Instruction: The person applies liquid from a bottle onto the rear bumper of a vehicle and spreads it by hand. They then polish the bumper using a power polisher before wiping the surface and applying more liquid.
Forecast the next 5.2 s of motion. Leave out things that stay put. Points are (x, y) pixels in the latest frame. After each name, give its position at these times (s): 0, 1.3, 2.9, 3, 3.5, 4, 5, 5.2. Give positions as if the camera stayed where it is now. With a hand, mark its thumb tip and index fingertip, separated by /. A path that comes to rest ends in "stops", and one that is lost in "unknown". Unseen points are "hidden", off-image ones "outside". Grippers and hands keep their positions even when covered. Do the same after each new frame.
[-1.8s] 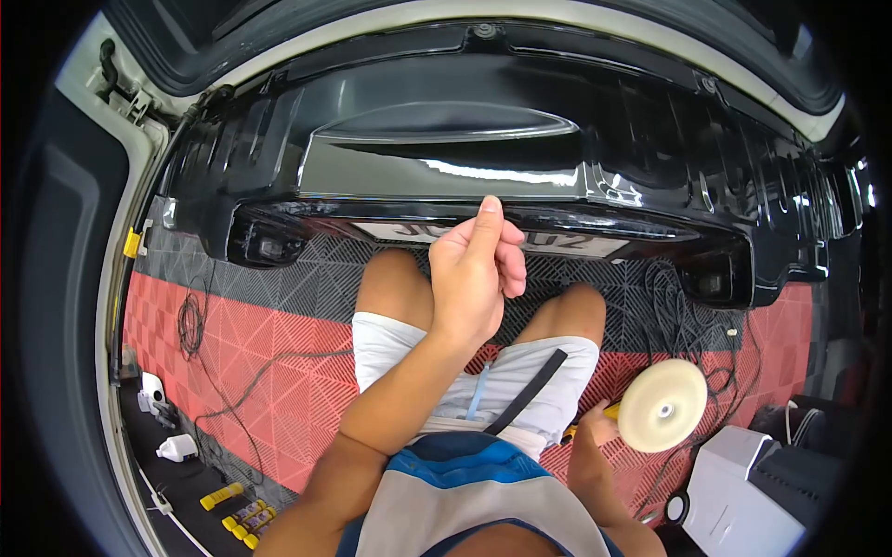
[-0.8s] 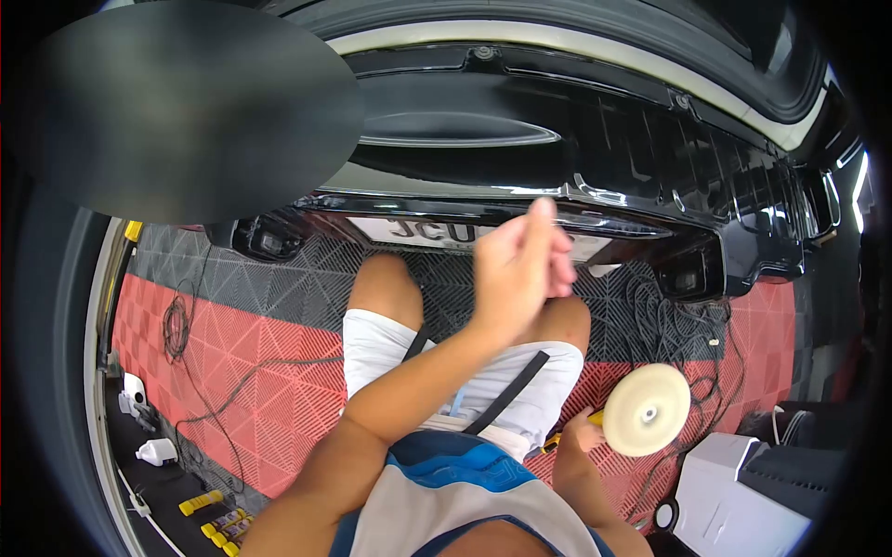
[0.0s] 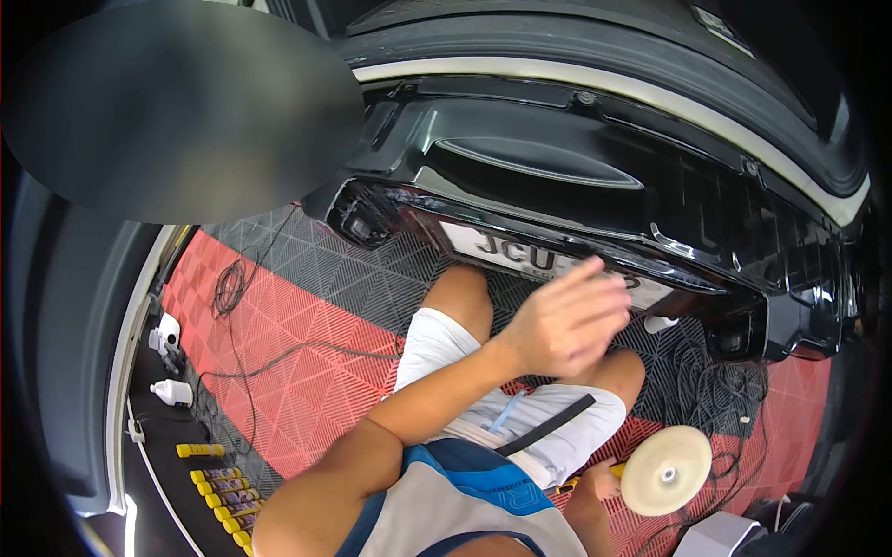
left hand: (601, 323)/(621, 305) (647, 227)/(653, 188) (501, 327)/(506, 321) (473, 317)/(472, 311) (420, 207)/(394, 167) (429, 230)/(404, 183) (467, 325)/(467, 324) (455, 329)/(452, 329)
right hand: (615, 457)/(622, 484) (615, 459)/(618, 481) (616, 458)/(621, 479) (617, 463)/(623, 484) (626, 467)/(630, 493) (617, 459)/(622, 487) (649, 366)/(667, 371) (663, 324)/(684, 329)

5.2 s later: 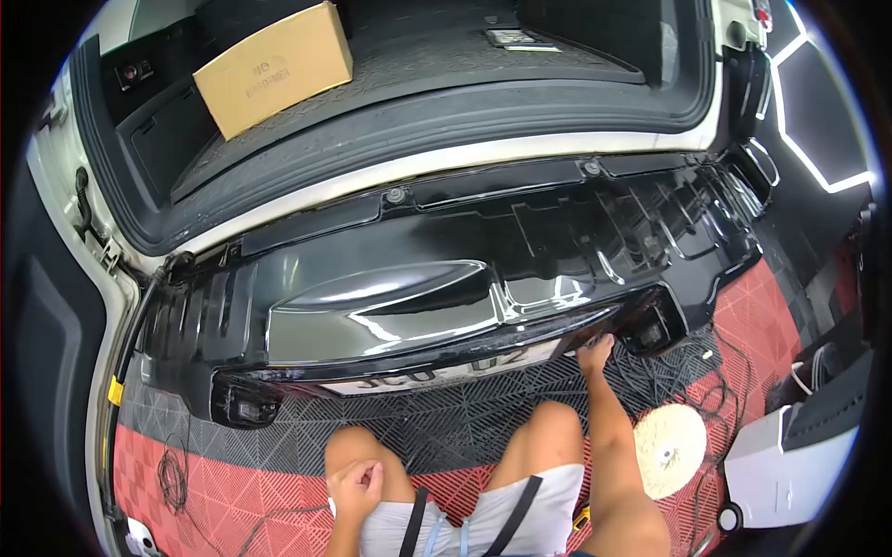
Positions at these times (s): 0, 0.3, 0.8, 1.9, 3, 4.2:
white MTX squeeze bottle with black cap: (558, 359) (528, 385) (449, 442) (258, 478) (309, 491) (307, 491)
left hand: (379, 465)/(377, 466) (368, 482)/(368, 484) (411, 493)/(413, 490) (264, 477)/(260, 456) (289, 494)/(304, 475) (292, 492)/(303, 475)
right hand: (577, 342)/(600, 334) (559, 337)/(564, 326) (448, 460)/(435, 429) (352, 461)/(337, 444) (390, 269)/(408, 196) (258, 284)/(253, 230)

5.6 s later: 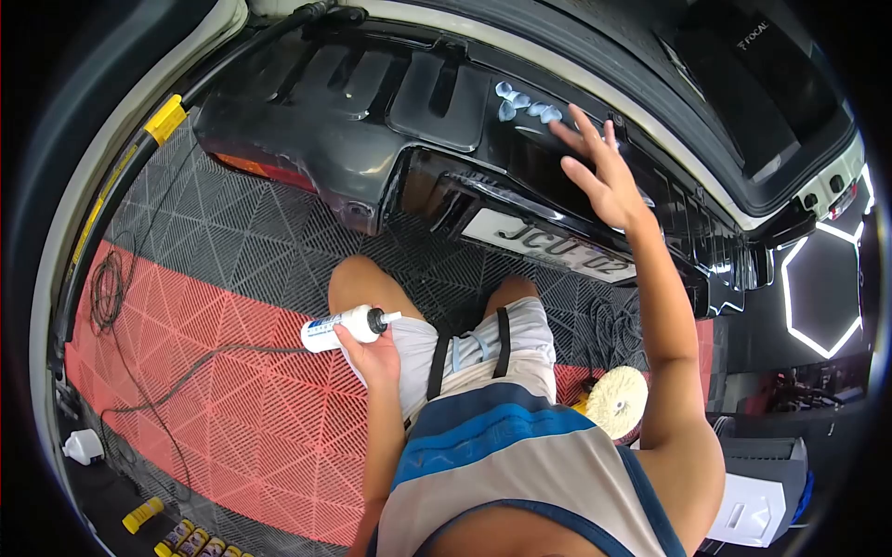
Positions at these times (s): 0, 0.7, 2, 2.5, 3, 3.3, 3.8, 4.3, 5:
white MTX squeeze bottle with black cap: (344, 329) (344, 329) (345, 331) (346, 329) (345, 332) (353, 338) (372, 356) (393, 338) (338, 334)
left hand: (333, 328)/(349, 308) (332, 327)/(352, 306) (330, 334)/(349, 310) (331, 332)/(350, 310) (349, 328)/(349, 312) (386, 336)/(357, 312) (415, 346)/(376, 314) (435, 330)/(394, 300) (339, 325)/(341, 311)
right hand: (569, 159)/(577, 105) (583, 130)/(599, 79) (612, 186)/(624, 124) (605, 186)/(615, 130) (601, 212)/(618, 166) (492, 319)/(481, 287) (491, 326)/(458, 304) (505, 321)/(472, 302) (592, 199)/(648, 183)

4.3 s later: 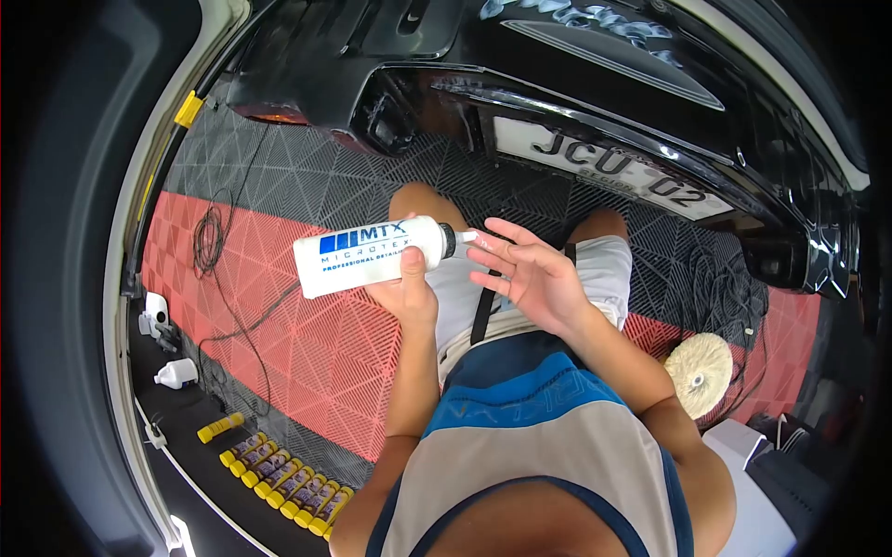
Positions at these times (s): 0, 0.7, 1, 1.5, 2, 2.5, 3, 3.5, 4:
left hand: (411, 247)/(387, 218) (376, 248)/(386, 235) stops
right hand: (514, 245)/(488, 224) (609, 88)/(690, 65) (538, 72)/(610, 31) (546, 71)/(607, 27) (574, 62)/(642, 34) (569, 65)/(628, 30) (613, 79)/(667, 56) (631, 60)/(678, 38) (707, 65)/(701, 3)

